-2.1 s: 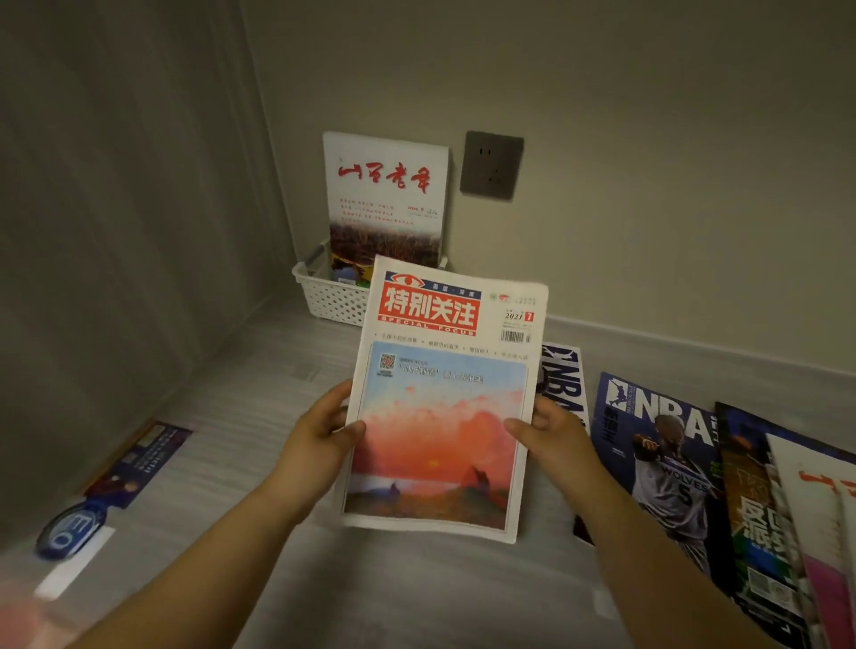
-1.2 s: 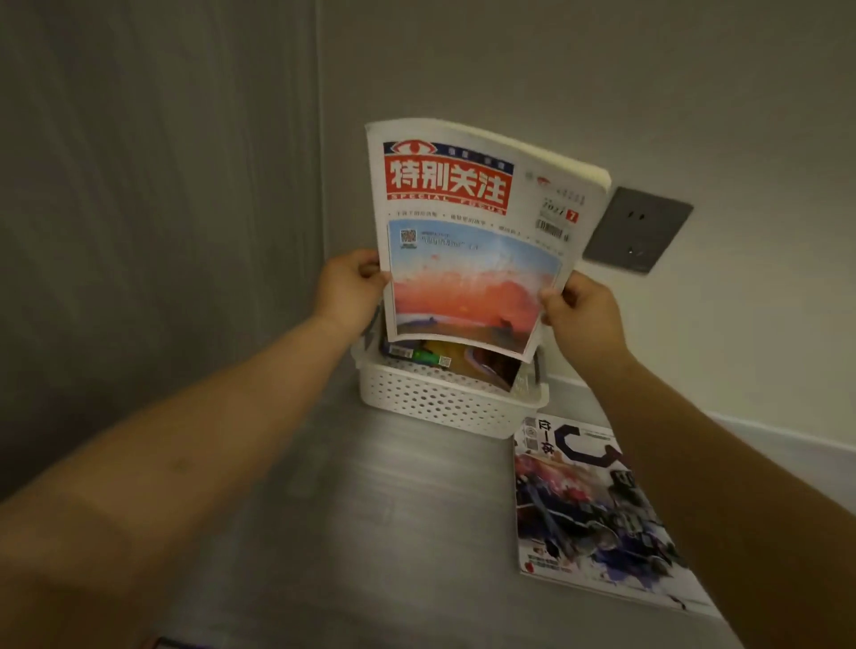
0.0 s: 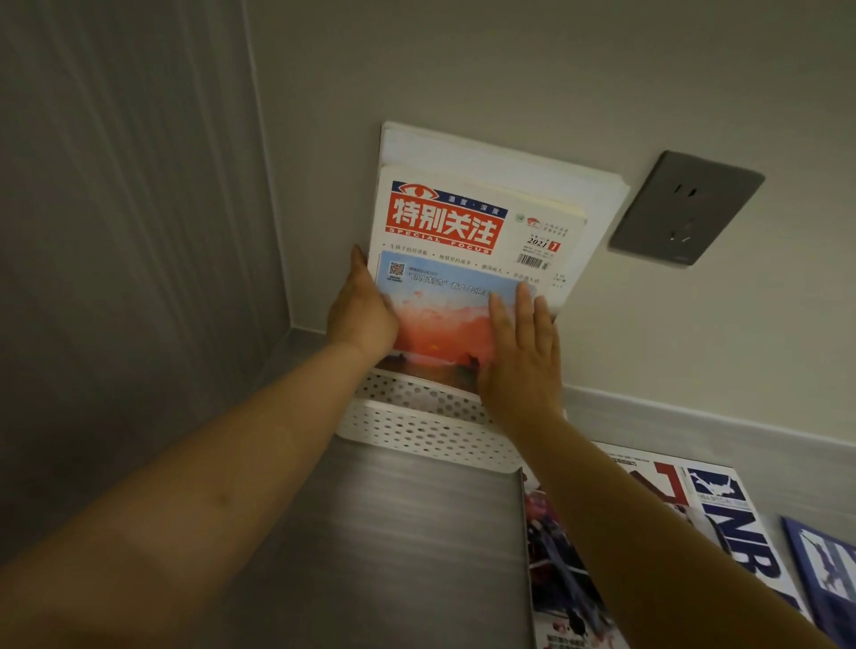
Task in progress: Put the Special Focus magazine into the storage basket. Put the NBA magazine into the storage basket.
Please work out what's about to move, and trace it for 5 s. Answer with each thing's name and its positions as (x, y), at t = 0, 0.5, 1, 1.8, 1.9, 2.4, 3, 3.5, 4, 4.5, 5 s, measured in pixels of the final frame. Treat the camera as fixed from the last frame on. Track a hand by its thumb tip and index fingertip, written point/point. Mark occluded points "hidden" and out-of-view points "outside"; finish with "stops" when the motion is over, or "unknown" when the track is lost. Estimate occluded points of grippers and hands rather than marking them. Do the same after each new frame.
white NBA magazine with large 3: (629, 549) (629, 549) (629, 549) (629, 549) (629, 549) (591, 563) (595, 573) (626, 616) (640, 493) (587, 191) (498, 229)
left hand: (390, 291)/(369, 241) (369, 305)/(366, 281) (380, 327)/(368, 294) outside/(585, 592) outside/(604, 620) (623, 479)/(588, 421) (635, 495)/(596, 463) (668, 548)/(674, 511) (611, 512)/(675, 468) (394, 208)/(404, 172) (378, 264)/(382, 250)
right hand: (467, 352)/(494, 286) (487, 322)/(532, 280) (566, 370)/(593, 314) (746, 636)/(748, 570) (752, 626)/(755, 567) (719, 614)/(747, 560) (731, 627)/(747, 564) outside/(782, 595) (744, 609)/(740, 577) (676, 307)/(671, 289) (577, 287)/(571, 274)

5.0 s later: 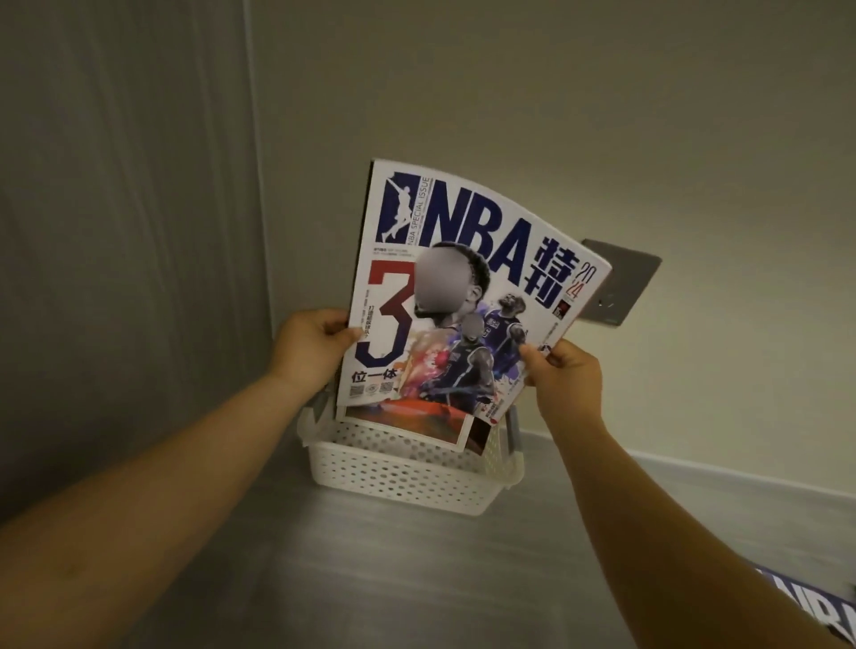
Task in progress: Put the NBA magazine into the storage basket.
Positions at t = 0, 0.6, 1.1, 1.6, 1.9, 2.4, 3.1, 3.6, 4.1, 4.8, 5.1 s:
white NBA magazine with large 3: (457, 297) (439, 344) (439, 340) (439, 356) stops
dark blue NBA magazine with Wolves player: (809, 602) (809, 602) (809, 602) (809, 602) (809, 602) (809, 602) outside outside (637, 540) (455, 347) (445, 274)
left hand: (356, 327)/(360, 315) (347, 357)/(340, 336) (363, 338)/(368, 312) (346, 409)/(355, 369) (456, 593)/(485, 585) outside outside outside outside (331, 461)/(349, 406) (317, 361)/(323, 330)
right hand: (522, 345)/(516, 335) (502, 368)/(505, 356) (482, 369)/(506, 338) (551, 438)/(557, 406) (727, 605)/(705, 567) outside outside outside outside (570, 404)/(561, 377) (525, 315)/(519, 307)

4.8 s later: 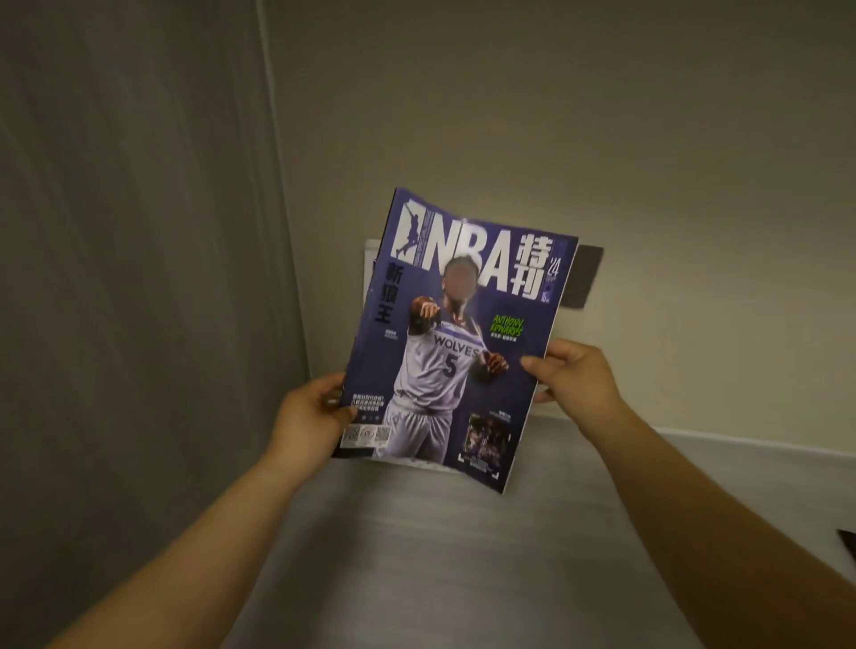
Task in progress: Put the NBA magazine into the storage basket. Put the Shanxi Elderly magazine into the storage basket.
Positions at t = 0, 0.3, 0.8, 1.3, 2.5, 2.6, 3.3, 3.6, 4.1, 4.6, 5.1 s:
dark blue NBA magazine with Wolves player: (452, 341) (436, 282) (436, 332) (440, 349) (407, 337) stops
left hand: (347, 413)/(358, 375) (335, 348)/(339, 327) (365, 375)/(367, 358) (358, 364)/(357, 343) (505, 513)/(526, 510) (579, 566)/(618, 575) outside outside outside outside outside
right hand: (521, 360)/(513, 342) (484, 299)/(482, 294) (486, 334)/(484, 324) (492, 352)/(493, 347) (673, 490)/(659, 464) (780, 548)/(759, 515) outside outside outside outside outside

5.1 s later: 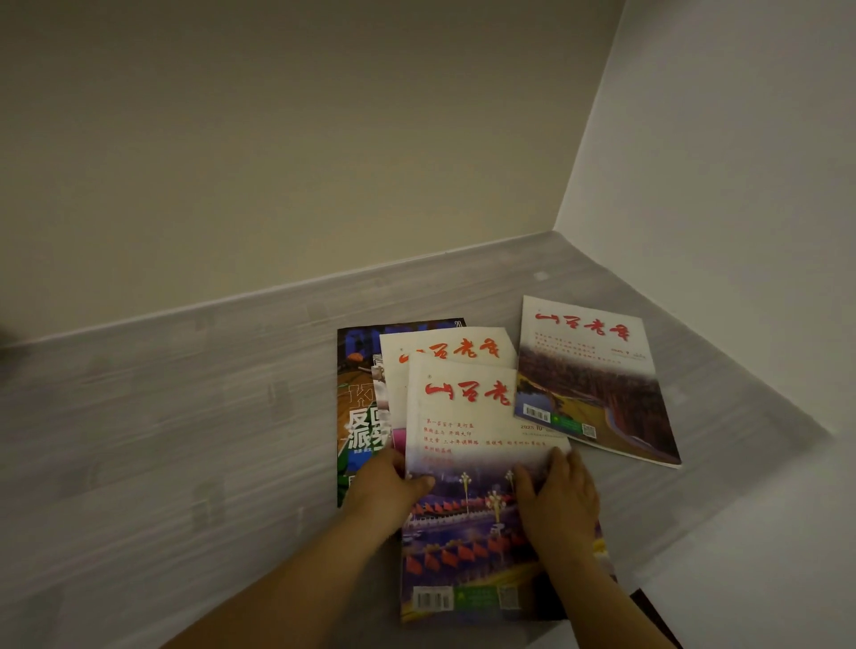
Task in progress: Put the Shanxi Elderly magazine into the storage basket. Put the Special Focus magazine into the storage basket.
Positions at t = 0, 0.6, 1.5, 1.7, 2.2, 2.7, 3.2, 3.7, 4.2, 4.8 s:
Shanxi Elderly magazine with purple street and red flags cover: (495, 484) (294, 404) outside outside outside outside outside outside stops
left hand: (430, 468)/(420, 455) (197, 408)/(183, 415) outside outside outside outside outside outside (43, 555)/(60, 547) (399, 511)/(410, 519)
right hand: (518, 463)/(556, 440) (388, 382)/(378, 381) outside outside outside outside outside outside (327, 417)/(331, 388) (488, 448)/(498, 413)

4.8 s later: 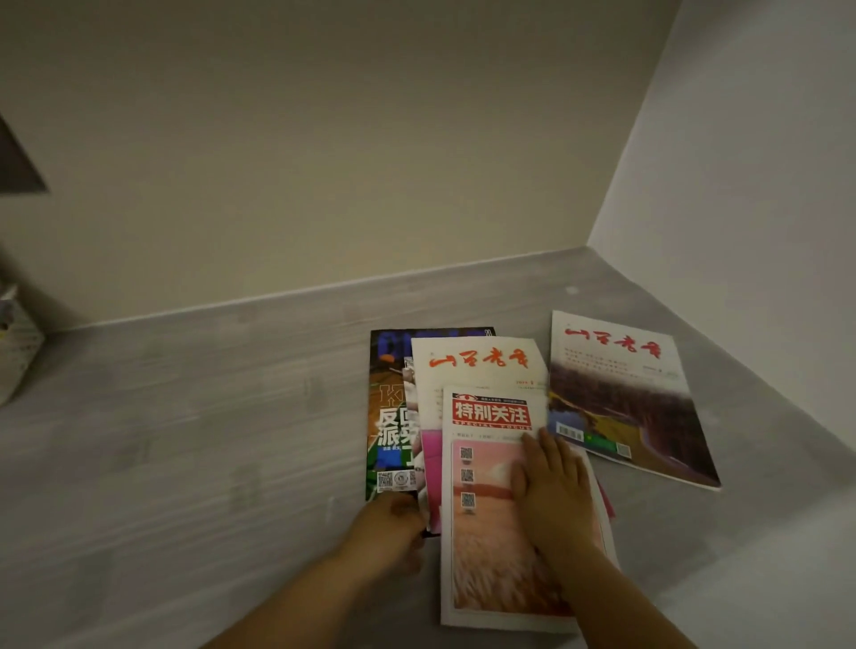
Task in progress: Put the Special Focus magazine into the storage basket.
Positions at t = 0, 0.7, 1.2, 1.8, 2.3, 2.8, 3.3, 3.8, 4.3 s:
Special Focus magazine with pink field cover: (515, 506) (522, 506) (409, 426) outside outside outside outside outside outside
left hand: (427, 508)/(438, 516) (484, 505)/(498, 492) (317, 468)/(336, 433) outside outside outside outside outside (174, 449)/(190, 448)
right hand: (515, 456)/(526, 422) (516, 458)/(524, 428) (464, 407)/(475, 384) (12, 315)/outside outside outside outside (4, 339)/outside (392, 378)/(386, 373)

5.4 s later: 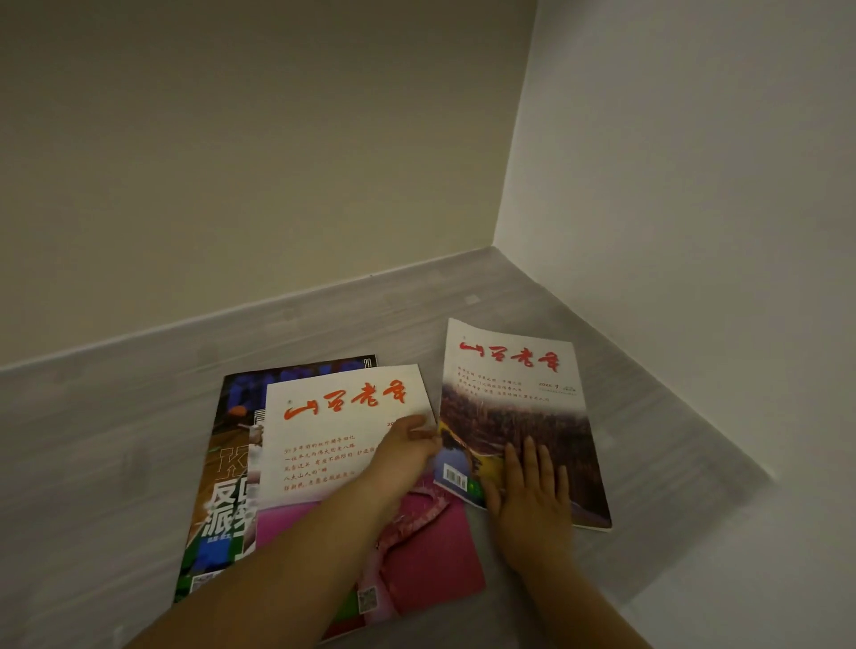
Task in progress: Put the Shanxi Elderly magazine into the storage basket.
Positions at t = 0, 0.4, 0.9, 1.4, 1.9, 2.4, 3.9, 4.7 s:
Shanxi Elderly magazine with autumn forest cover: (518, 422) (508, 414) (244, 347) outside outside outside outside outside
left hand: (434, 439)/(443, 437) (438, 454)/(444, 436) (132, 462)/(144, 424) outside outside outside outside (225, 562)/(225, 517)
right hand: (490, 472)/(512, 432) (481, 480)/(495, 441) (351, 389)/(341, 379) outside outside outside outside (363, 485)/(390, 435)

